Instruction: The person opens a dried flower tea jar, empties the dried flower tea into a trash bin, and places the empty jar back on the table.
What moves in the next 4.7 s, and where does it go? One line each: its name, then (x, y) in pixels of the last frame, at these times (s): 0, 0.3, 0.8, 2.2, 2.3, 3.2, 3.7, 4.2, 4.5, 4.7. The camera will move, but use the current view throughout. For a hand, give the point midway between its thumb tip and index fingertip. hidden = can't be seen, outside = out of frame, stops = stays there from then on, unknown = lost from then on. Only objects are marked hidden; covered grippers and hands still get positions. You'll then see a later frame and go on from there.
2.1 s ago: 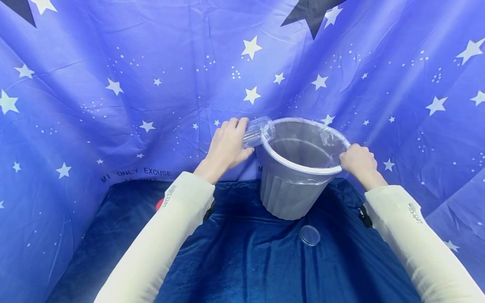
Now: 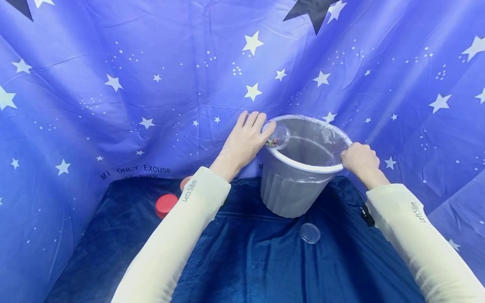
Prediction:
left hand: (275, 126) (276, 126) (279, 126) (262, 135) (264, 133) (277, 127) (284, 130) (280, 126) (283, 123) (285, 124)

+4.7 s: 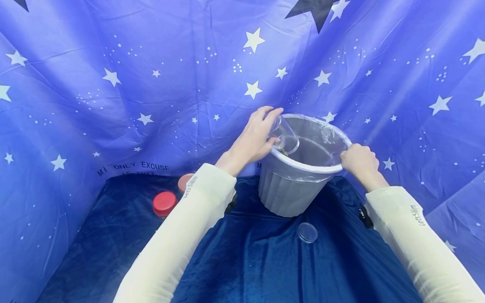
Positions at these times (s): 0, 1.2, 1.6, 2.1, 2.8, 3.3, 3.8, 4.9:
clear plastic jar without lid: (283, 136) (288, 141) (288, 140) (289, 141) (292, 143) (292, 141) (286, 140) (267, 141)
left hand: (286, 123) (298, 134) (292, 135) (286, 139) (284, 144) (283, 144) (280, 145) (264, 147)

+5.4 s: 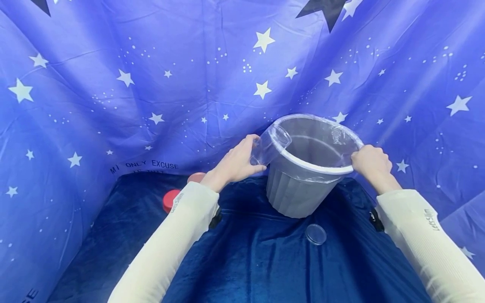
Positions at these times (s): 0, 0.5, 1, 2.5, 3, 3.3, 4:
clear plastic jar without lid: (271, 145) (263, 146) (253, 150) (231, 191) (230, 200) (228, 203) (228, 210)
left hand: (269, 153) (263, 154) (254, 157) (235, 197) (234, 207) (232, 210) (231, 213)

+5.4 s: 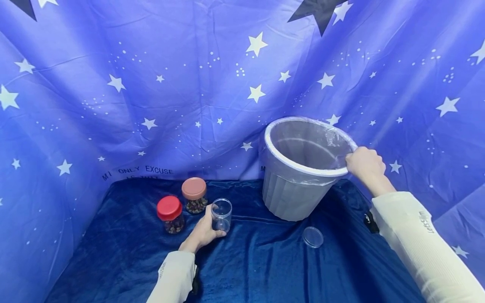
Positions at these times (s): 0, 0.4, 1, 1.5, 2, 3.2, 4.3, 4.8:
left hand: (227, 222) (227, 224) (225, 222) (223, 221) (219, 216) (206, 199) (174, 190) (160, 201)
right hand: (363, 157) (364, 157) (362, 156) (359, 156) (362, 153) (304, 146) (270, 155) (250, 180)

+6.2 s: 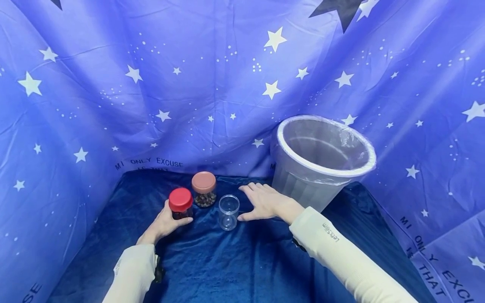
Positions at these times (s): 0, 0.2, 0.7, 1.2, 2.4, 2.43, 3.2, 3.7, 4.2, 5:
red-lidded jar of dried flower tea: (182, 207) (181, 207) (180, 206) (176, 199) (212, 194) (212, 194) (221, 200) (226, 200) (236, 198) (244, 204)
left hand: (189, 209) (188, 209) (186, 209) (184, 203) (216, 199) (216, 199) (227, 203) (229, 207) (239, 203) (249, 204)
right hand: (245, 203) (245, 202) (246, 195) (243, 195) (231, 191) (231, 192) (233, 197) (236, 198) (243, 192) (256, 191)

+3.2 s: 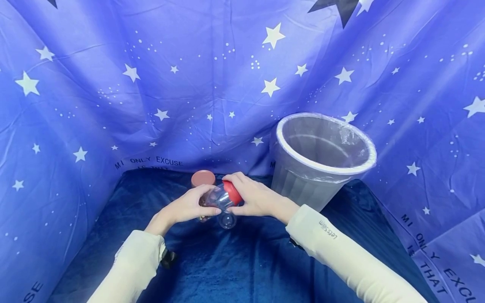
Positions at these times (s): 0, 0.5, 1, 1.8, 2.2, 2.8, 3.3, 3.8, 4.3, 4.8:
red-lidded jar of dried flower tea: (220, 198) (224, 199) (235, 196) (243, 202) (244, 201) (245, 203) (247, 205) (248, 206) (246, 214) (247, 205)
left hand: (226, 202) (227, 206) (238, 202) (248, 203) (251, 201) (254, 205) (255, 208) (260, 211) (258, 216) (253, 209)
right hand: (232, 195) (235, 196) (242, 190) (255, 189) (261, 187) (265, 189) (267, 191) (269, 191) (262, 196) (256, 193)

